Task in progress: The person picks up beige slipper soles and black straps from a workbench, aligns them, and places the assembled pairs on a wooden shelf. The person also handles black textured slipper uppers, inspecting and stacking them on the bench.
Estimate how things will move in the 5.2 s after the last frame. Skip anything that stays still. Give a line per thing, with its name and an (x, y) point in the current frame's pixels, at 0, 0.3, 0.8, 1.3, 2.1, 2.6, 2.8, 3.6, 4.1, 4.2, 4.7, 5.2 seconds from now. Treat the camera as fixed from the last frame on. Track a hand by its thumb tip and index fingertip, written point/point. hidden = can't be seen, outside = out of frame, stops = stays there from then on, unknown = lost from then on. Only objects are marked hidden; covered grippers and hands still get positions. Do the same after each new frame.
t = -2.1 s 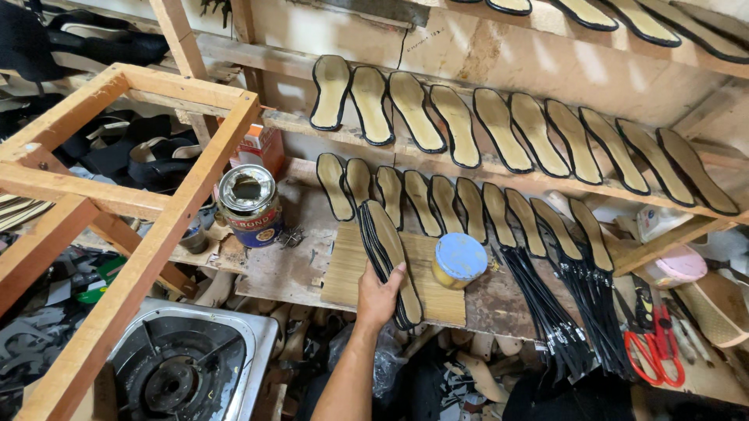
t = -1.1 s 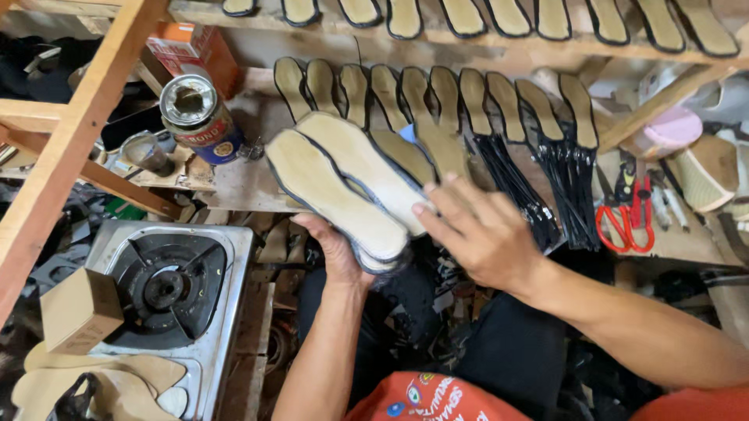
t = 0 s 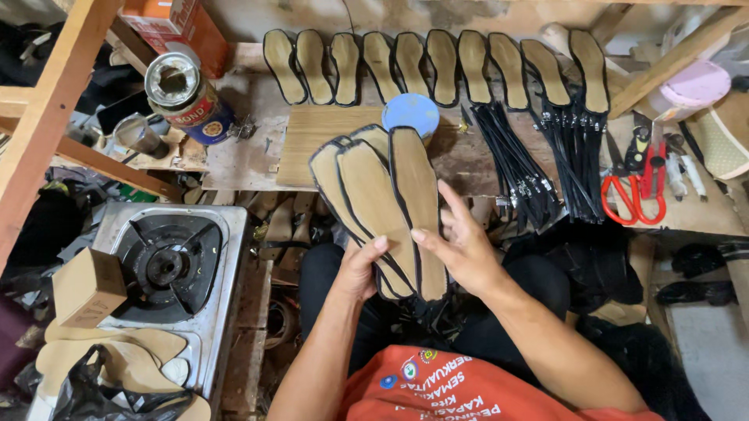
stack of beige black-edged insoles: (380, 210) (361, 220) (361, 236) (364, 201) (310, 122) (344, 128) (334, 131) stops
left hand: (379, 240)/(386, 216) (363, 241)/(374, 221) (366, 250)/(373, 229) (379, 222)/(337, 178) (347, 152)/(315, 125) (347, 163)/(298, 119) (335, 154)/(294, 133) (341, 222)/(301, 207) (311, 190)/(335, 201) (309, 189)/(336, 202) (332, 287)/(335, 297) (362, 259)/(356, 254)
right hand: (421, 234)/(442, 181) (487, 208)/(519, 153) (489, 210)/(520, 160) (405, 256)/(416, 204) (455, 306)/(456, 281) (444, 309)/(444, 283) (447, 309)/(446, 284) (450, 161)/(450, 151) (445, 159)/(445, 152) (445, 160)/(445, 152) (452, 151)/(454, 148) (454, 160)/(456, 155)

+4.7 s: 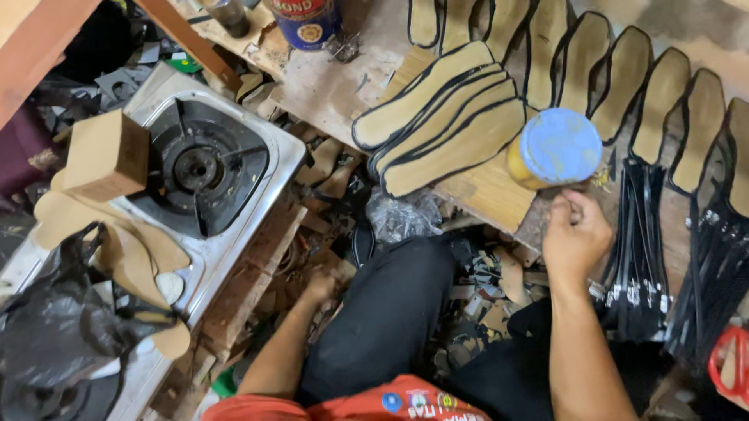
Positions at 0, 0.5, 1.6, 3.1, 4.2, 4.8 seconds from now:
stack of beige black-edged insoles: (442, 120) (442, 120) (442, 120) (464, 97) (452, 94) (447, 127)
left hand: (346, 258)/(345, 268) (388, 242)/(384, 232) (336, 269)/(338, 240) (453, 140)/(440, 45) (422, 158)/(405, 58) (443, 187)/(406, 115)

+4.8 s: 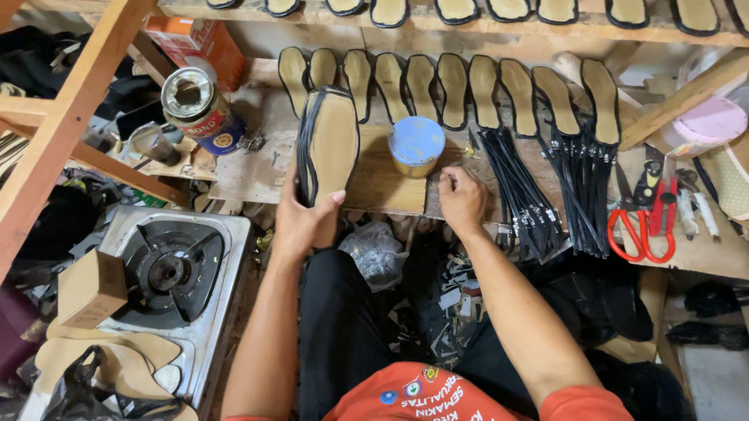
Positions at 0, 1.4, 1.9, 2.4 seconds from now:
stack of beige black-edged insoles: (328, 158) (369, 164) outside outside
left hand: (343, 197)/(301, 163) (397, 220)/(393, 189) (336, 163)/(326, 145) (355, 177)/(346, 168)
right hand: (442, 169)/(444, 163) (396, 260)/(419, 198) (690, 384)/(717, 383) outside

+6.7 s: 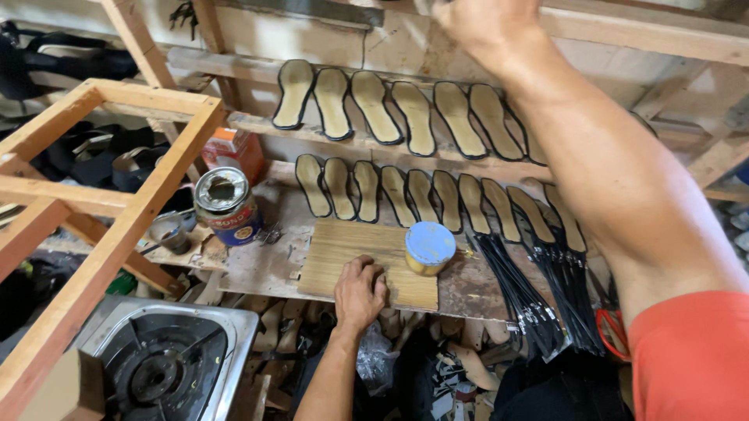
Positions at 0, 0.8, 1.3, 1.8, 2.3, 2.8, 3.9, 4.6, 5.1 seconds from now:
stack of beige black-edged insoles: hidden hidden (378, 272) (371, 276) (379, 255) (345, 243) (363, 240) (457, 235) (477, 250)
left hand: (380, 280)/(379, 269) (381, 279)/(378, 268) (358, 304)/(378, 266) (383, 272)/(350, 256) (385, 290)/(353, 232) (387, 276)/(362, 259) (377, 274)/(350, 264) (440, 253)/(416, 223) outside

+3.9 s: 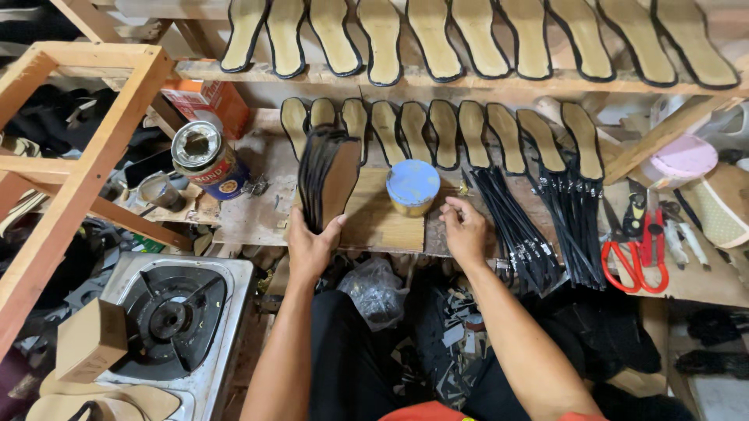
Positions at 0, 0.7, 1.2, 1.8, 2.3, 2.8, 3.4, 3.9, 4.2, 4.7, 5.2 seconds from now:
stack of beige black-edged insoles: (328, 181) (423, 168) (461, 183) (461, 184) (464, 185) (462, 188) (486, 221) (491, 234) (482, 232) (488, 216) (463, 226)
beige black-edged insole: hidden hidden hidden hidden outside outside outside outside outside (359, 149) (429, 230)
beige black-edged insole: hidden hidden hidden hidden outside outside outside outside (375, 39) stops
left hand: (343, 216)/(318, 207) (396, 190)/(380, 158) outside outside outside outside outside outside outside (388, 246)/(408, 249) (442, 322)/(437, 347)
right hand: (445, 204)/(445, 194) (424, 234)/(433, 198) (464, 220)/(471, 200) (465, 222)/(472, 202) (466, 218)/(471, 200) (464, 223)/(472, 201) (479, 269)/(489, 243) (485, 287)/(495, 258) (480, 285)/(491, 257) (472, 274)/(483, 244) (456, 296)/(470, 253)

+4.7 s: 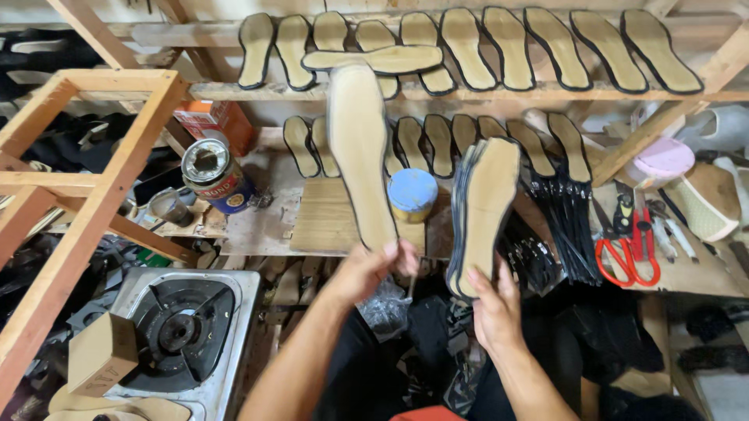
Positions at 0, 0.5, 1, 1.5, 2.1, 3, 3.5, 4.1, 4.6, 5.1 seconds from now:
stack of beige black-edged insoles: (483, 216) (461, 226) (458, 230) (479, 238) (492, 234) (401, 236) (357, 212) (436, 254) (354, 254) (332, 198)
beige black-edged insole: (363, 158) (430, 232) (487, 243) (505, 255) (511, 247) hidden hidden hidden hidden hidden
beige black-edged insole: (374, 60) (374, 60) (374, 60) (391, 61) (371, 17) hidden hidden hidden hidden hidden
left hand: (392, 246)/(410, 249) (445, 318)/(442, 344) (418, 295)/(416, 294) (384, 56)/(367, 16) (355, 44)/(330, 23) (393, 264)/(387, 236) (380, 248)/(330, 200) (348, 258)/(363, 249) (364, 279)/(317, 245) (341, 225)/(295, 168)
right hand: (471, 270)/(480, 243) (458, 290)/(468, 252) (487, 295)/(493, 262) (507, 312)/(517, 276) (511, 298)/(519, 269) (446, 293)/(444, 261) (418, 300)/(422, 266) (433, 285)/(436, 259) (375, 309)/(379, 255) (414, 317)/(419, 273)

